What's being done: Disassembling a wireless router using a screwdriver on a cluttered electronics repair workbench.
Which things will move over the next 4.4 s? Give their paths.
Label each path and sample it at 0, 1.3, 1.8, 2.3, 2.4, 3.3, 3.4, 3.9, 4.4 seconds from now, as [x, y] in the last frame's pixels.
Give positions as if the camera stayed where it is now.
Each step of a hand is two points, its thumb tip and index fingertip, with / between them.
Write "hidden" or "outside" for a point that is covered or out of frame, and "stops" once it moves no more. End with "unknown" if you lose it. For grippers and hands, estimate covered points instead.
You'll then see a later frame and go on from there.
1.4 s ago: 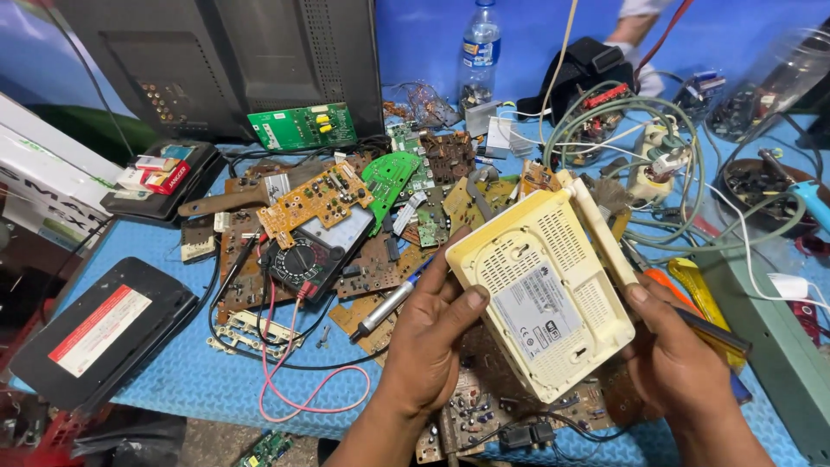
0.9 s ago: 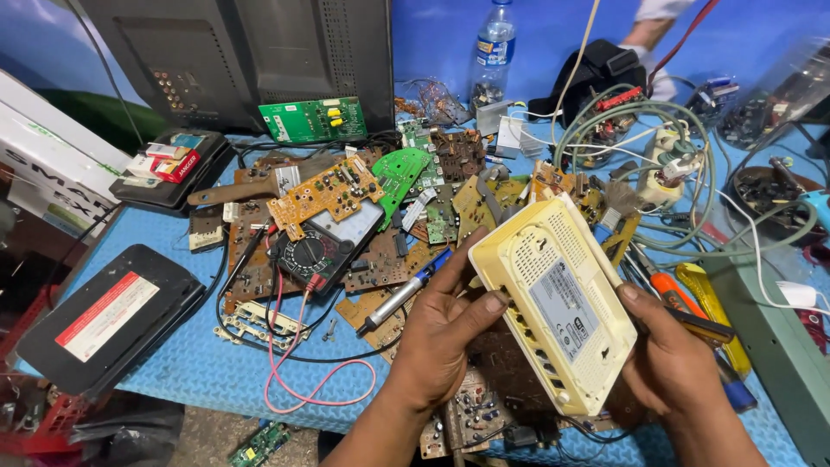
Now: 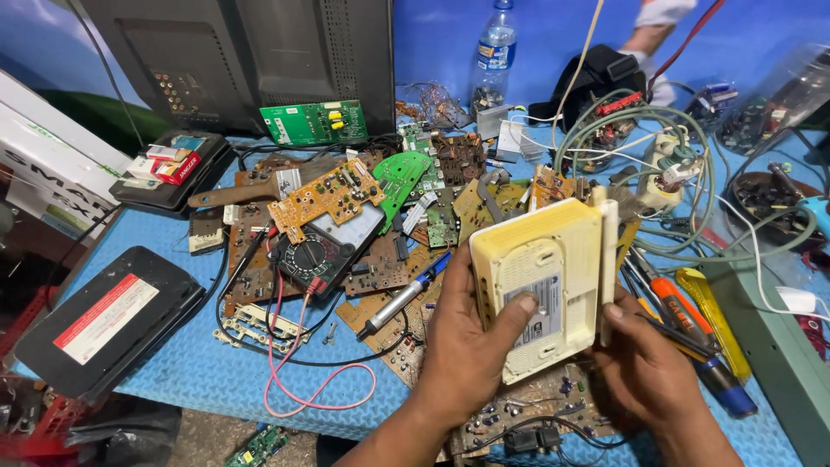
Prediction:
cream wireless router: [538, 288] [539, 322] [524, 318] [510, 316] [507, 312] [498, 312] [497, 313] [493, 308] [492, 305]
screwdriver with amber and black handle: [674, 337] [678, 359] [657, 351] [628, 353] [621, 357] [623, 356] [622, 350] [602, 373] [591, 377]
left hand: [531, 303]/[491, 239] [501, 304]/[497, 255] [500, 307]/[497, 258] [499, 306]/[497, 257] [497, 305]/[497, 257] [493, 310]/[486, 258] [494, 312]/[485, 259] [493, 307]/[482, 254] [492, 307]/[481, 254]
right hand: [608, 311]/[585, 289] [596, 308]/[566, 276] [566, 329]/[548, 309] [548, 336]/[529, 310] [544, 340]/[523, 315] [553, 339]/[524, 322] [553, 336]/[524, 323] [557, 361]/[518, 325] [556, 362]/[515, 327]

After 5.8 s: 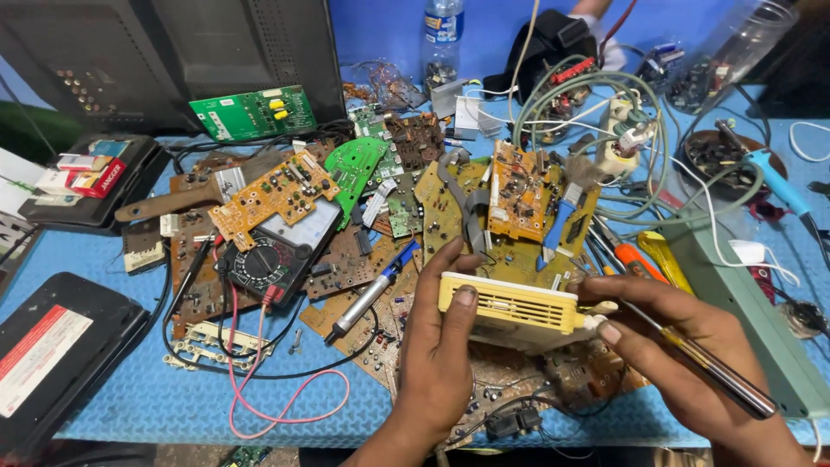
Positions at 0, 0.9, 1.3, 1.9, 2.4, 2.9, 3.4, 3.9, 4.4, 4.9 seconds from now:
cream wireless router: [514, 313] [528, 294] [530, 313] [500, 303] [495, 297] [499, 294] [498, 292] [498, 290] [497, 284] [495, 281]
screwdriver with amber and black handle: [687, 350] [717, 324] [699, 274] [730, 244] [702, 260] [612, 328] [583, 345] [583, 343] [581, 335] [581, 345]
left hand: [463, 293]/[461, 245] [485, 293]/[448, 210] [481, 276]/[452, 210] [430, 262]/[438, 234] [427, 258]/[434, 231] [427, 256]/[434, 230] [430, 254]/[438, 229] [429, 252]/[437, 226] [429, 246]/[435, 222] [427, 244]/[435, 220]
right hand: [606, 327]/[588, 290] [621, 301]/[621, 246] [620, 259]/[610, 210] [673, 196]/[644, 191] [701, 277]/[679, 231] [602, 347]/[632, 313] [582, 368]/[588, 323] [579, 363]/[586, 317] [574, 355]/[588, 316] [569, 373]/[573, 330]

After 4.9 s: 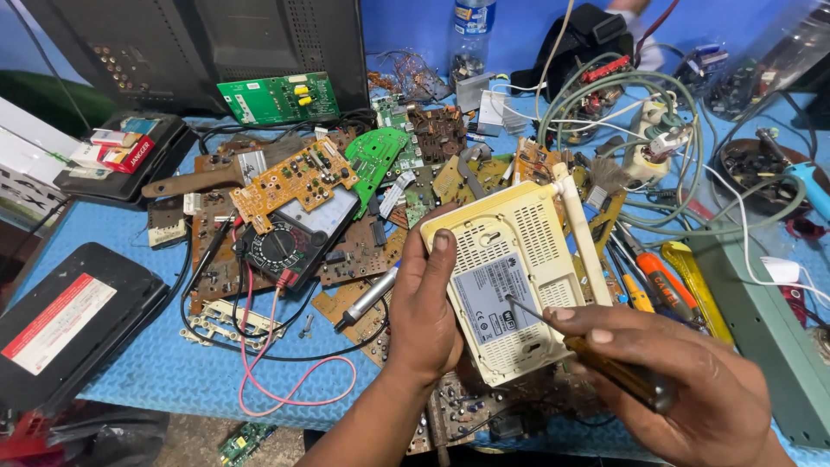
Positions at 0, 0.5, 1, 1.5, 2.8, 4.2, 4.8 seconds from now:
cream wireless router: [510, 282] [508, 281] [510, 280] [516, 279] [529, 272] [563, 250] [556, 250]
screwdriver with amber and black handle: [594, 353] [588, 369] [574, 324] [579, 325] [685, 318] hidden hidden
left hand: [442, 239]/[452, 215] [442, 237]/[451, 216] [447, 236]/[456, 216] [455, 234]/[463, 212] [461, 227]/[468, 203] [412, 207]/[498, 187] [408, 209]/[494, 196]
right hand: [579, 381]/[588, 337] [573, 394]/[576, 352] [578, 347]/[611, 334] [573, 357]/[595, 336] [726, 348]/[786, 298] [609, 303]/[636, 257] [606, 303]/[625, 260]

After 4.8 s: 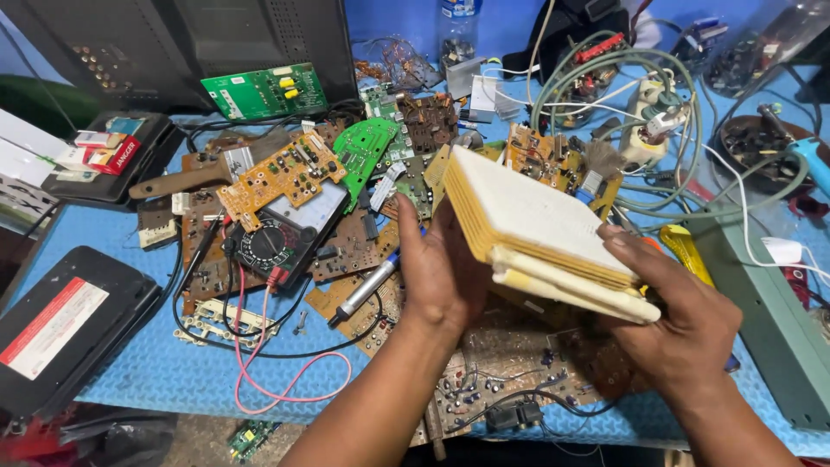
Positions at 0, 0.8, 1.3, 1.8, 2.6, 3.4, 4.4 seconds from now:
cream wireless router: [547, 236] [550, 229] [526, 254] [527, 252] [547, 215] [530, 209] [554, 227]
left hand: [395, 199]/[483, 184] [382, 208]/[461, 186] [385, 207]/[482, 189] [390, 202]/[476, 182] [485, 260]/[480, 202] [477, 255]/[461, 198] [516, 285]/[482, 212]
right hand: [600, 290]/[618, 244] [619, 287]/[631, 238] [580, 297]/[588, 252] [570, 296]/[583, 246] [610, 288]/[609, 239] [672, 242]/[678, 205] [791, 265]/[787, 252]

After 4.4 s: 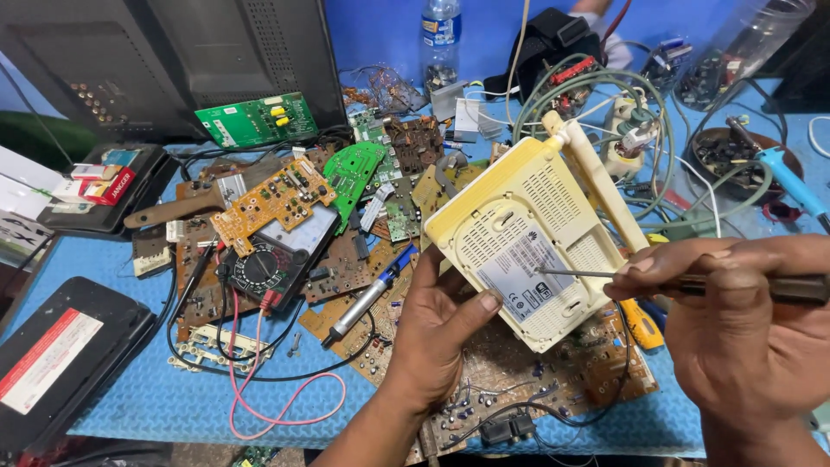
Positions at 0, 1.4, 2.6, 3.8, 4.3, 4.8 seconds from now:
cream wireless router: [529, 241] [532, 239] [518, 227] [527, 254] [533, 248] [531, 245]
screwdriver with amber and black handle: [687, 283] [664, 298] [644, 326] hidden [639, 312] [582, 320]
right hand: [738, 269]/[735, 258] [712, 296]/[720, 286] [675, 348]/[683, 329] [829, 357]/[740, 308] [813, 367]/[747, 350] [639, 405]/[627, 397]

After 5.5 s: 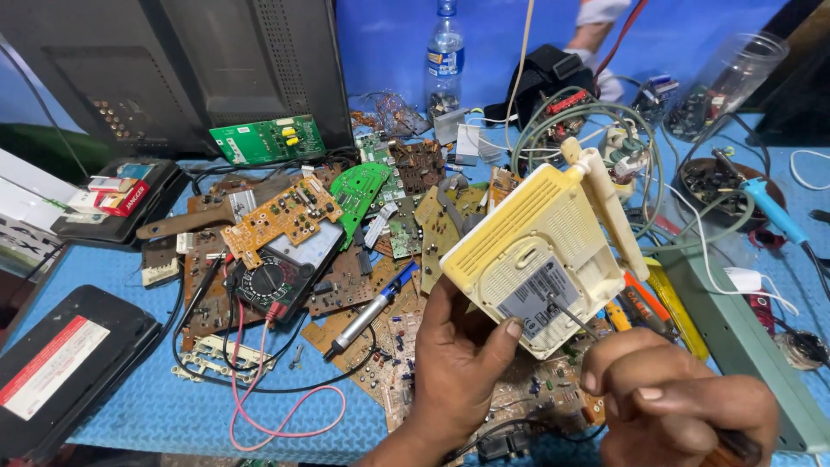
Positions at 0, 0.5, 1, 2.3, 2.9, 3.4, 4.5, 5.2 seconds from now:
cream wireless router: [534, 259] [534, 255] [520, 243] [528, 263] [544, 300] [557, 336] [527, 287] [492, 264]
screwdriver with amber and black handle: [599, 337] [615, 364] [660, 310] [681, 319] [657, 281] [601, 262] [642, 298] [616, 276]
left hand: [515, 323]/[483, 264] [520, 320]/[497, 270] [490, 306]/[454, 251] [491, 314]/[460, 253] [491, 316]/[478, 250] [503, 320]/[503, 257] [478, 306]/[450, 243] [457, 289]/[434, 244]
right hand: [688, 417]/[656, 404] [646, 408]/[623, 397] [817, 373]/[776, 361] [785, 315]/[719, 319] [743, 224]/[675, 259] [619, 172]/[603, 235] [621, 295]/[642, 262] [566, 298]/[596, 276]

